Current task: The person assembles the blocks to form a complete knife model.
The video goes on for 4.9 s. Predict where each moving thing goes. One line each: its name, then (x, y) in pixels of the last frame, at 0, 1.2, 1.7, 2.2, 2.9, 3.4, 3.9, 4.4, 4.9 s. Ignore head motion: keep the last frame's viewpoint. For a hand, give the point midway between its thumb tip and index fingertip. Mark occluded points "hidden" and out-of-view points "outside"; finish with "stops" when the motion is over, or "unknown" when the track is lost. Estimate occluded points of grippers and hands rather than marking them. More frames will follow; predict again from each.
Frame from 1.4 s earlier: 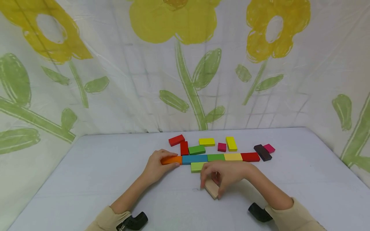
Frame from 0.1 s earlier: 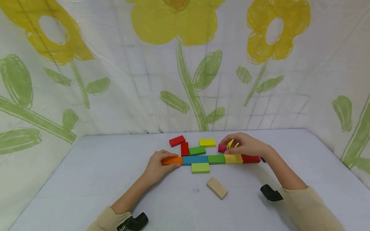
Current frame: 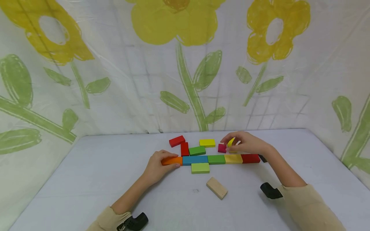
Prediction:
yellow block: (232, 143) (235, 146) (235, 145) (234, 143) (228, 142) (215, 149) (206, 161) (202, 172) (202, 178)
right hand: (222, 147) (233, 146) (233, 146) (233, 144) (226, 144) (214, 151) (205, 163) (200, 174) (200, 180)

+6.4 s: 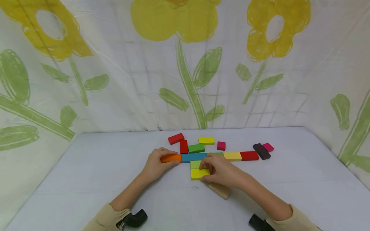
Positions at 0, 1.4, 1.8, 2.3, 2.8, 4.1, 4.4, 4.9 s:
green block: (197, 148) (197, 148) (197, 148) (197, 148) (196, 149) (196, 164) (195, 175) (198, 185)
right hand: (198, 176) (199, 158) (197, 148) (194, 147) (192, 149) (193, 165) (192, 175) (194, 185)

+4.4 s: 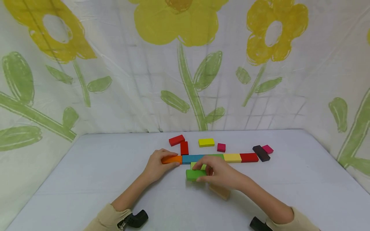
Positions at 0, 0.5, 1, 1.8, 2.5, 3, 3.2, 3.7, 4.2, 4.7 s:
green block: (196, 175) (198, 185) (201, 186) stops
right hand: (193, 176) (195, 186) (198, 187) (197, 188) (197, 186) (197, 185) (197, 185) (201, 179) (208, 178) (216, 183)

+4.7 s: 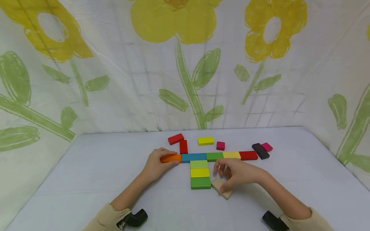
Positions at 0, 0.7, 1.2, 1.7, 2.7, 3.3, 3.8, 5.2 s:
natural wood block: (221, 189) (221, 186) (220, 179) (221, 178) (218, 164) stops
right hand: (215, 181) (218, 184) (218, 178) (218, 178) (215, 166) (215, 166) (215, 166) (194, 148)

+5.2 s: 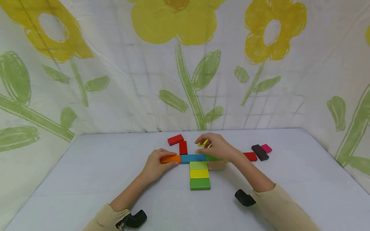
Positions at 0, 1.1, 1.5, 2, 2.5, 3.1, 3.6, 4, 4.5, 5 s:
red block: (183, 148) (183, 147) (185, 145) (186, 144) (189, 143) (200, 151) (211, 161) (216, 168) (218, 172) (218, 174)
right hand: (194, 148) (179, 146) (182, 145) (183, 144) (186, 143) (196, 151) (207, 162) (214, 169) (215, 172) (214, 174)

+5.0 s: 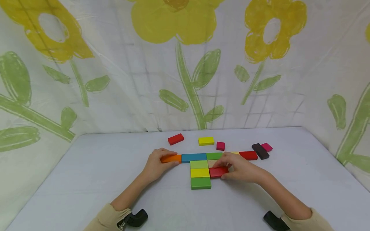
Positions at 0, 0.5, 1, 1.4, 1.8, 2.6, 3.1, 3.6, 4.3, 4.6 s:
right hand: (215, 173) (214, 173) (214, 173) (214, 172) (214, 172) (211, 150) (204, 138) (200, 139) stops

